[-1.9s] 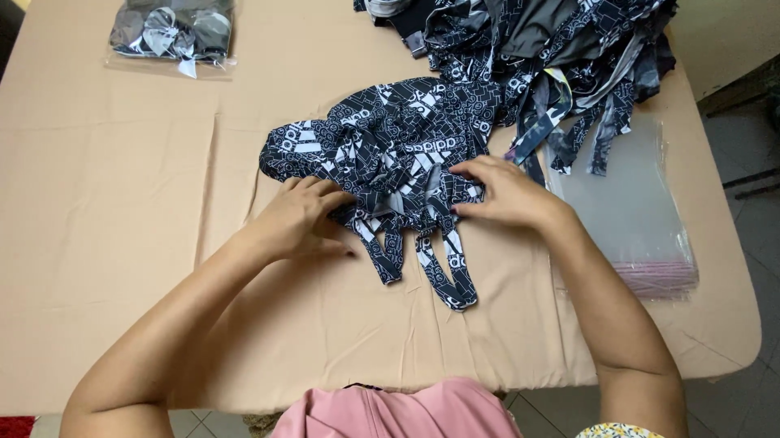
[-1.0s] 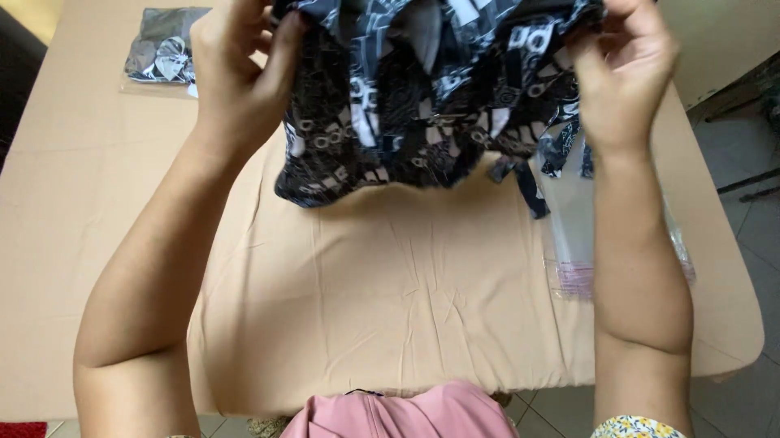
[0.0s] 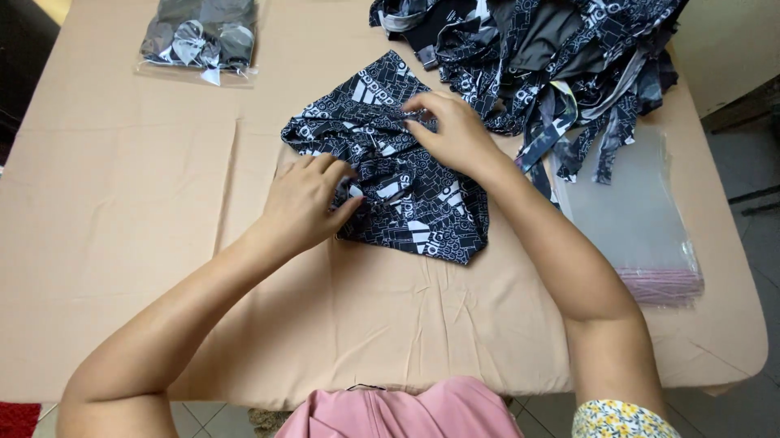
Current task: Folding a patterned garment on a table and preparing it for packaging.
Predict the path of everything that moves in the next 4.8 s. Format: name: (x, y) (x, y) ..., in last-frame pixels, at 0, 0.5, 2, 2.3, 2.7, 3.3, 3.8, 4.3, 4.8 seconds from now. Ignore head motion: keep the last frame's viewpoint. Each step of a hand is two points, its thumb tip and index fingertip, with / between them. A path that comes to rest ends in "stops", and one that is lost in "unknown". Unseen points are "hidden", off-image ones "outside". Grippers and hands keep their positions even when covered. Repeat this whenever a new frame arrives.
black and white adidas-print strappy top: (396, 170) (396, 169) (382, 170) (383, 168) (383, 167) (381, 165) stops
left hand: (357, 198)/(348, 177) (352, 180)/(351, 165) (228, 136)/(217, 102) (359, 210)/(361, 172) (356, 208)/(356, 173) (393, 250)/(397, 216) (325, 120)/(314, 82) (251, 81)/(244, 67) (296, 207)/(288, 187)
right hand: (412, 126)/(404, 111) (473, 180)/(466, 170) (486, 136)/(470, 100) (485, 124)/(462, 112) (561, 125)/(544, 115) (512, 109)/(510, 114) (454, 146)/(460, 118) (458, 67)/(462, 33) (448, 257)/(449, 225)

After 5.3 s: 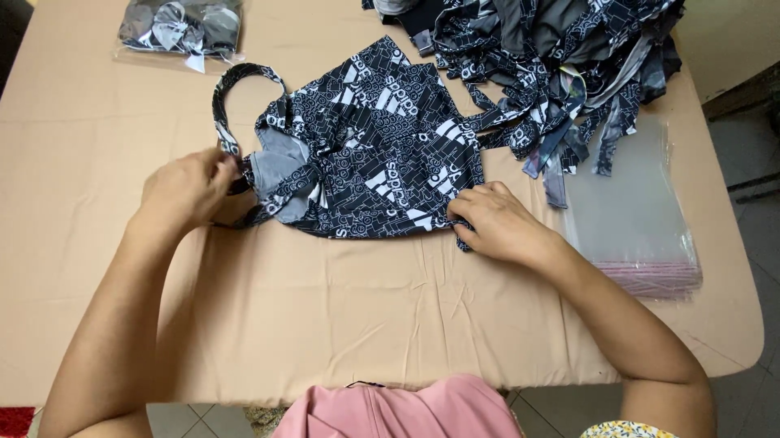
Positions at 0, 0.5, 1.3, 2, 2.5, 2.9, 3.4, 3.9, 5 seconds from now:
black and white adidas-print strappy top: (369, 151) (371, 151) (371, 188) (369, 186) (371, 191) (370, 187) (370, 183) (368, 183) (364, 189)
left hand: (230, 166)/(224, 167) (254, 194)/(260, 162) (235, 197)/(222, 193) (264, 128)/(262, 120) (267, 129)/(263, 125) (259, 125)/(256, 127) (289, 149)/(278, 158) (318, 183)/(304, 178) (293, 203)/(282, 182)
right hand: (460, 228)/(454, 218) (459, 226)/(453, 218) (471, 291)/(473, 284) (450, 106)/(453, 98) (433, 49)/(428, 50) (414, 79)/(409, 61) (397, 196)/(387, 186) (410, 230)/(403, 219) (433, 162)/(439, 146)

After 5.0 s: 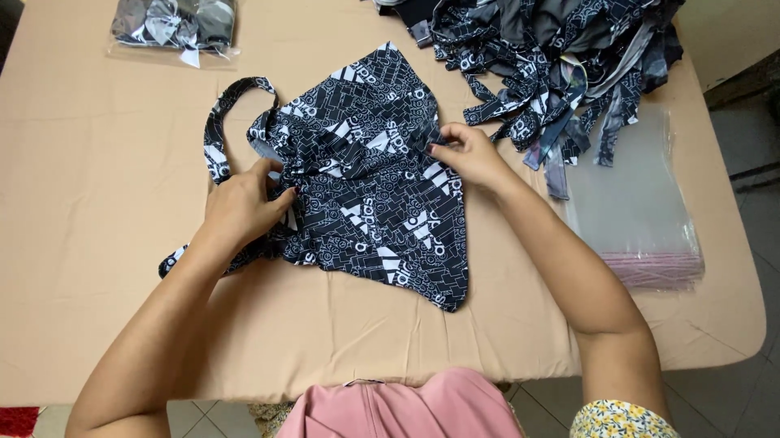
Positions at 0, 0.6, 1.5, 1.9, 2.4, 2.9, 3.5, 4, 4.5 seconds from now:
black and white adidas-print strappy top: (360, 180) (356, 179) (357, 179) (362, 173) (367, 174) (374, 186) (368, 187) stops
left hand: (289, 195)/(277, 175) (283, 193)/(278, 170) (299, 211)/(286, 168) (296, 216)/(293, 174) (305, 237)/(290, 184) (276, 273)/(294, 223) (254, 136)/(257, 123) (227, 114)/(206, 77) (82, 105)/(88, 84)
right hand: (428, 152)/(434, 135) (433, 152)/(431, 146) (449, 171)/(443, 168) (491, 159)/(482, 151) (459, 216)/(470, 174) (500, 222)/(486, 165) (404, 223)/(393, 204) (406, 222)/(398, 200) (407, 221)/(400, 199)

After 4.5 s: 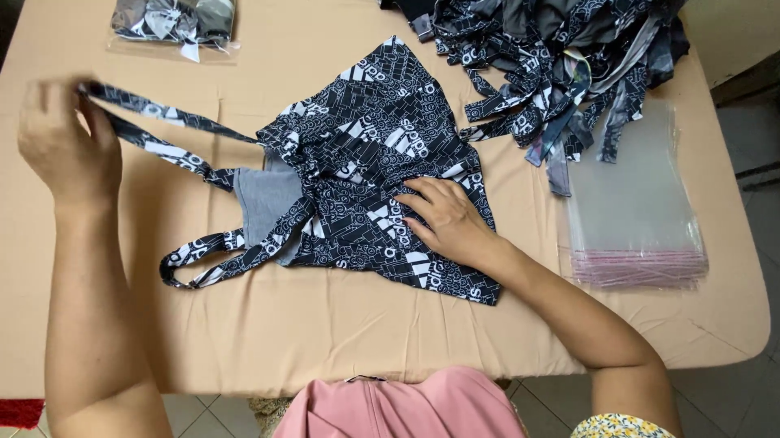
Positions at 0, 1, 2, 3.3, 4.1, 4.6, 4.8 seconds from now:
left hand: (83, 102)/(88, 81) (344, 176)/(329, 138) (284, 186)/(282, 155) (238, 186)/(228, 179) (247, 132)/(246, 124) (237, 180)/(214, 161) (222, 187)/(195, 157)
right hand: (408, 219)/(402, 197) (392, 153)/(398, 118) (420, 163)/(425, 130) (366, 233)/(367, 225) (356, 227)/(351, 197) (356, 226)/(350, 191) (357, 226)/(350, 191)

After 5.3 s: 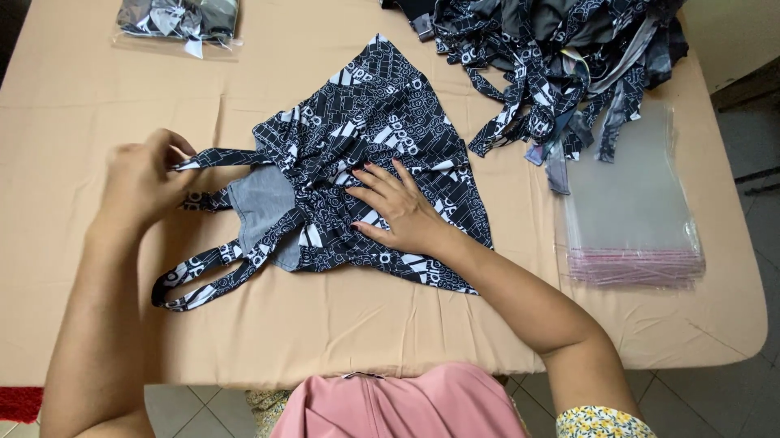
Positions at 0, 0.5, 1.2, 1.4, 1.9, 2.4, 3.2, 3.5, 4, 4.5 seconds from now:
left hand: (193, 169)/(184, 153) (67, 151)/(60, 144) (163, 300)/(171, 298) (137, 293)/(127, 270) (257, 124)/(247, 119) (271, 116)/(258, 122) (309, 150)/(299, 117) (323, 153)/(312, 120) (343, 192)/(332, 155) (341, 190)/(334, 154)
right hand: (358, 225)/(350, 189) (357, 225)/(349, 190) (355, 224)/(348, 189) (355, 224)/(348, 189) (393, 92)/(393, 66) (395, 57)/(394, 41) (381, 133)/(393, 96) (376, 143)/(383, 101) (410, 187)/(415, 147) (415, 185)/(422, 145)

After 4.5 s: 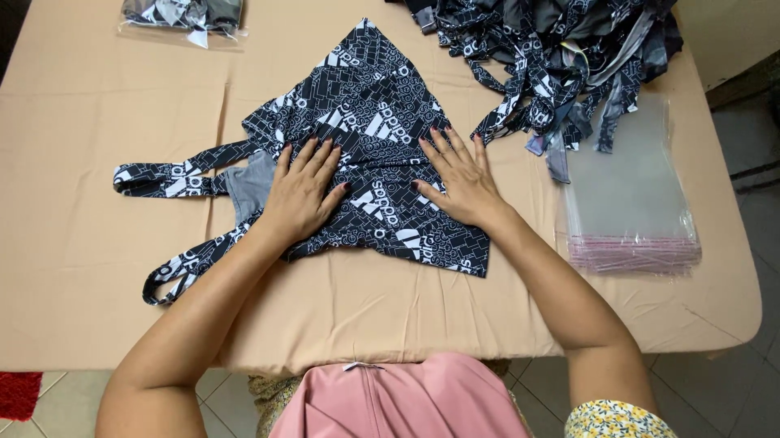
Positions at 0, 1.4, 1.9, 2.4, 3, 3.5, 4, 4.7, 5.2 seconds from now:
left hand: (345, 185)/(338, 149) (165, 277)/(136, 277) (146, 278)/(151, 267) (332, 172)/(342, 147) (179, 191)/(155, 157) (145, 187)/(126, 163) (377, 115)/(364, 83) (351, 135)/(361, 97) (304, 203)/(304, 163)
right hand: (417, 181)/(424, 141) (431, 167)/(437, 133) (429, 167)/(435, 136) (425, 170)/(427, 150) (430, 171)/(430, 152) (431, 172)/(428, 155) (429, 174)/(426, 158) (430, 170)/(426, 156) (422, 168)/(417, 144)

